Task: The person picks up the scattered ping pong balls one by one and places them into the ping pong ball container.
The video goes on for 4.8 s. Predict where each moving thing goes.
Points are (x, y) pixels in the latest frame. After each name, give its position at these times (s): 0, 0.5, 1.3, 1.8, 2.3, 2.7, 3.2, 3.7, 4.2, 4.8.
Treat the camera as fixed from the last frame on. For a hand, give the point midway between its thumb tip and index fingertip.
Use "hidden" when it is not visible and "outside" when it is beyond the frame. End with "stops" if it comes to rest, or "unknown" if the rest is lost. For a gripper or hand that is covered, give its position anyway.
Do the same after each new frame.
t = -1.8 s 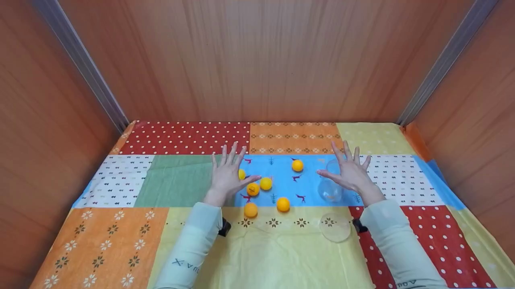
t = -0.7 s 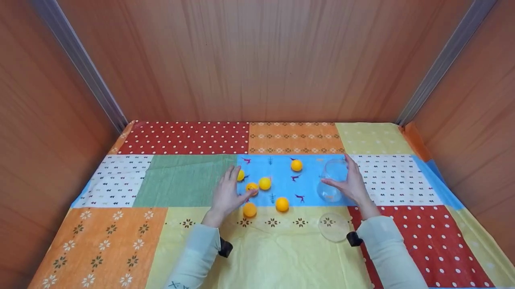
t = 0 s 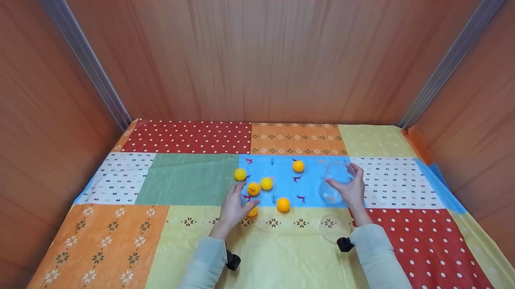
orange ping pong ball: (252, 211) (250, 209) (251, 212) (258, 205) (273, 193) (287, 186) (304, 181) (321, 174) (333, 168) (325, 189)
left hand: (249, 191) (252, 201) (251, 210) (258, 203) (274, 191) (287, 185) (303, 180) (321, 174) (333, 167) (331, 166)

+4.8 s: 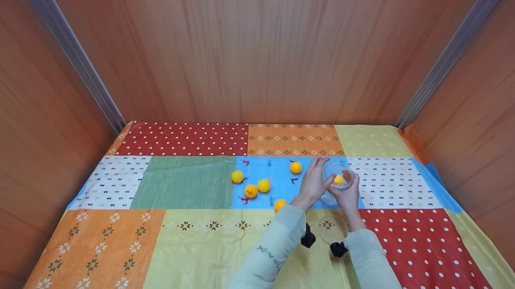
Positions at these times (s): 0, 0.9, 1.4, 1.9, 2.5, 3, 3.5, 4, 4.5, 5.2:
orange ping pong ball: (280, 206) (280, 206) (280, 206) (282, 206) (284, 204) (290, 199) (302, 189) (319, 180) (331, 173) (337, 188)
left hand: (329, 166) (302, 185) (288, 194) (284, 202) (284, 203) (291, 197) (303, 188) (320, 180) (333, 172) (334, 167)

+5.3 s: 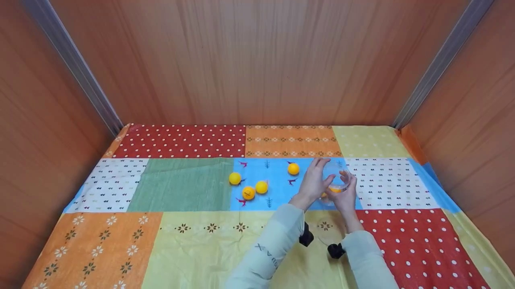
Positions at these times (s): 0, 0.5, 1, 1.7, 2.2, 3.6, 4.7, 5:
orange ping pong ball with black logo: (249, 193) (249, 193) (249, 193) (249, 193) (249, 193) (249, 194) (284, 184) (297, 178)
left hand: (330, 167) (315, 172) (295, 177) (268, 177) (254, 184) (248, 192) (285, 183) (298, 178)

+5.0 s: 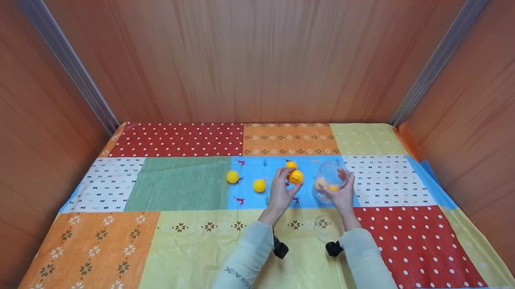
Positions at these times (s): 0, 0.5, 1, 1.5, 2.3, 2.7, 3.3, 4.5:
orange ping pong ball with black logo: (295, 177) (313, 172) (328, 167) (324, 191) stops
left hand: (296, 176) (313, 170) (328, 166) (327, 166) (301, 172) (285, 176) (264, 182) (264, 184)

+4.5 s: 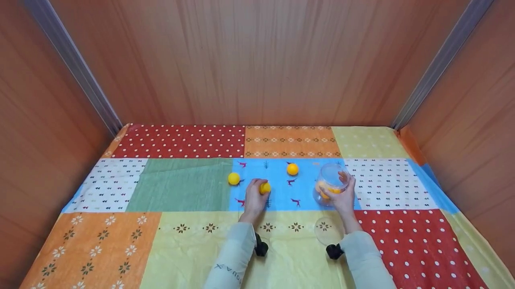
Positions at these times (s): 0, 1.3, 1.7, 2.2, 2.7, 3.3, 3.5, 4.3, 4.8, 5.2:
yellow ping pong ball: (264, 188) (302, 171) (320, 171) (329, 172) (331, 180) stops
left hand: (265, 186) (304, 171) (321, 171) (330, 172) (328, 172) (311, 178) (302, 179) (259, 178) (240, 178) (234, 177)

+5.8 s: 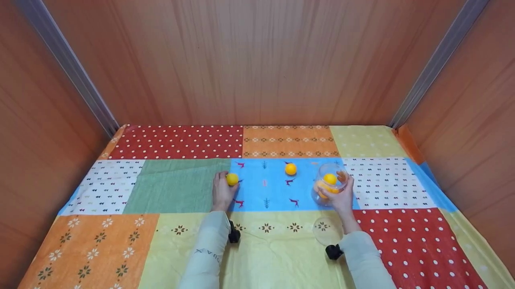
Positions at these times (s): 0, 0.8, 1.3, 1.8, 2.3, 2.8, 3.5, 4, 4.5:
yellow ping pong ball: (232, 179) (239, 179) (250, 178) (267, 180) (286, 176) (307, 173) (327, 173) (335, 183) (335, 183)
left hand: (230, 178) (236, 178) (248, 178) (266, 180) (286, 177) (306, 174) (326, 173) (327, 170) (315, 165)

